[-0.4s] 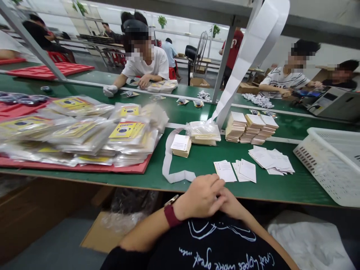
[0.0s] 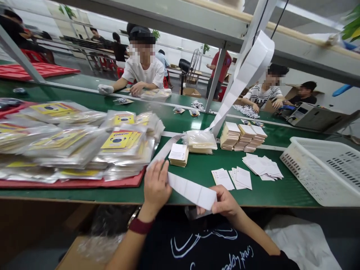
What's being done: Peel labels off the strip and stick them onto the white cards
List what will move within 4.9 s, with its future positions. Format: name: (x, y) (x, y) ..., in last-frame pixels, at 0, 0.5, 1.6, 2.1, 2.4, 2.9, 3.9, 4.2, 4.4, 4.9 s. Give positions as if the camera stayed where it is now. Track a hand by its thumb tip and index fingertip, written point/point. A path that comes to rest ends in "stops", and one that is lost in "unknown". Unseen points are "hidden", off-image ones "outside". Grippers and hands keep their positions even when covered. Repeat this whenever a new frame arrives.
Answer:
long white label strip: (190, 191) (169, 173) (222, 169) (220, 169) (220, 172) (220, 180) (213, 159) (215, 163) (212, 170) (210, 172)
small white label: hidden hidden hidden hidden hidden hidden (233, 174) (234, 184) (234, 187) (228, 187)
left hand: (166, 178)/(170, 162) (143, 136)/(143, 135) (244, 214)/(234, 179) (237, 193)/(234, 197) (244, 208)/(237, 207) (227, 215)/(227, 224) (215, 181)/(217, 185) (215, 187)/(218, 189) (215, 198)/(219, 204) (217, 204)/(219, 208)
right hand: (214, 213)/(203, 210) (207, 215)/(204, 215) (236, 207)/(229, 208) (237, 198)/(235, 197) (243, 200)/(242, 196) (258, 205)/(257, 206) (236, 171)/(236, 173) (238, 182)/(238, 183) (239, 185)/(238, 187) (233, 185)/(234, 190)

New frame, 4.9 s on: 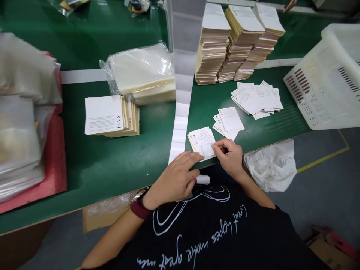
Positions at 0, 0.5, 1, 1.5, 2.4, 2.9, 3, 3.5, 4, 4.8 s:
white printed card: (204, 143) (204, 143) (204, 143) (228, 132) (233, 122) (233, 122) (233, 122) (233, 122) (233, 122) hidden
white printed card: hidden hidden hidden (203, 141) (203, 141) (203, 141) (203, 141) (203, 141) (205, 141) (232, 124)
left hand: (193, 176)/(198, 178) (195, 176)/(198, 177) (193, 173)/(199, 176) (196, 168)/(205, 166) (198, 167)/(202, 168) (196, 167)/(202, 167) (196, 167)/(203, 167) (196, 167)/(203, 165) (196, 166)/(202, 166) (189, 160)/(196, 158)
right hand: (214, 145)/(216, 152) (211, 143)/(216, 147) (212, 145)/(214, 130) (238, 134)/(243, 118) (218, 165)/(214, 168) (211, 142)/(210, 143) (209, 142)/(209, 143) (208, 139)/(208, 130) (213, 140)/(210, 126) (210, 168)/(205, 161)

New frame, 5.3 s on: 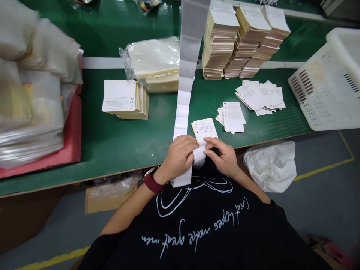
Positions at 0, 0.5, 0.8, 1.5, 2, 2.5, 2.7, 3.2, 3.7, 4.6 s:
small white label: hidden (229, 134) (212, 135) (207, 138) (206, 139) (208, 139) (207, 140) (206, 139) hidden hidden
white printed card: (205, 130) (205, 130) (205, 130) (205, 130) (205, 130) (205, 130) (205, 130) (205, 130) (205, 131) (238, 117)
left hand: (193, 149)/(200, 150) (195, 147)/(198, 150) (194, 148)/(198, 151) (195, 153)/(200, 153) (195, 151)/(201, 152) (195, 153)/(198, 154) (194, 153)/(199, 154) (196, 154)/(201, 153) (198, 154)/(201, 154) (191, 139)/(197, 141)
right hand: (206, 150)/(202, 146) (234, 132)/(232, 133) (218, 131)/(217, 130) (212, 134)/(210, 134) (212, 134)/(211, 137) (215, 134)/(214, 135) (212, 135)/(211, 137) (211, 135)/(210, 138) (214, 133)/(217, 126) (217, 140)/(215, 122)

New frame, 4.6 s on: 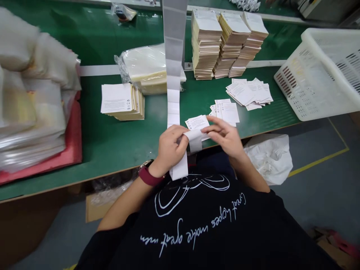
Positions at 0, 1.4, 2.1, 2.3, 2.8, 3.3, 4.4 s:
long white label strip: (174, 116) (180, 116) (181, 124) stops
left hand: (185, 134)/(191, 135) (175, 117)/(177, 126) (191, 147)/(197, 147) (193, 147)/(199, 150) (193, 151)/(199, 151) stops
right hand: (209, 132)/(207, 117) (290, 161)/(254, 139) (201, 149)/(198, 142) (205, 147)/(202, 148) (214, 126)/(212, 127) (204, 126)/(203, 128) (205, 125)/(206, 116)

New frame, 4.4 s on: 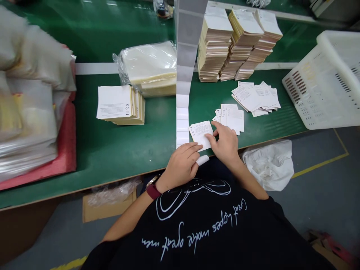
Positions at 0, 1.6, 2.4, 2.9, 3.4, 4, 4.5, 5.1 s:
white printed card: (202, 135) (234, 121) (234, 121) (234, 121) (234, 121) hidden hidden hidden
white printed card: hidden (204, 135) (204, 135) (204, 135) (205, 135) (217, 130) (235, 122) (235, 122)
left hand: (195, 160)/(202, 159) (197, 157)/(202, 159) (197, 159)/(203, 158) (197, 159)/(203, 158) (196, 159)/(204, 157) (197, 159)/(203, 157) (194, 158)/(198, 161) (198, 164)/(198, 166)

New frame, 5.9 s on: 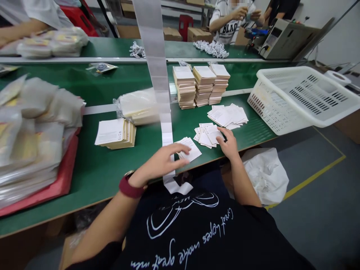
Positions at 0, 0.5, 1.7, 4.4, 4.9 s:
long white label strip: (167, 137) (167, 137) (167, 162) hidden hidden
small fanned pile of white cards: (209, 136) (218, 149) hidden hidden hidden
left hand: (190, 159)/(191, 152) (222, 150)/(218, 138) (171, 176)/(175, 175) unknown
right hand: (214, 137)/(215, 129) (211, 162)/(212, 144) (192, 193)/(181, 179) unknown

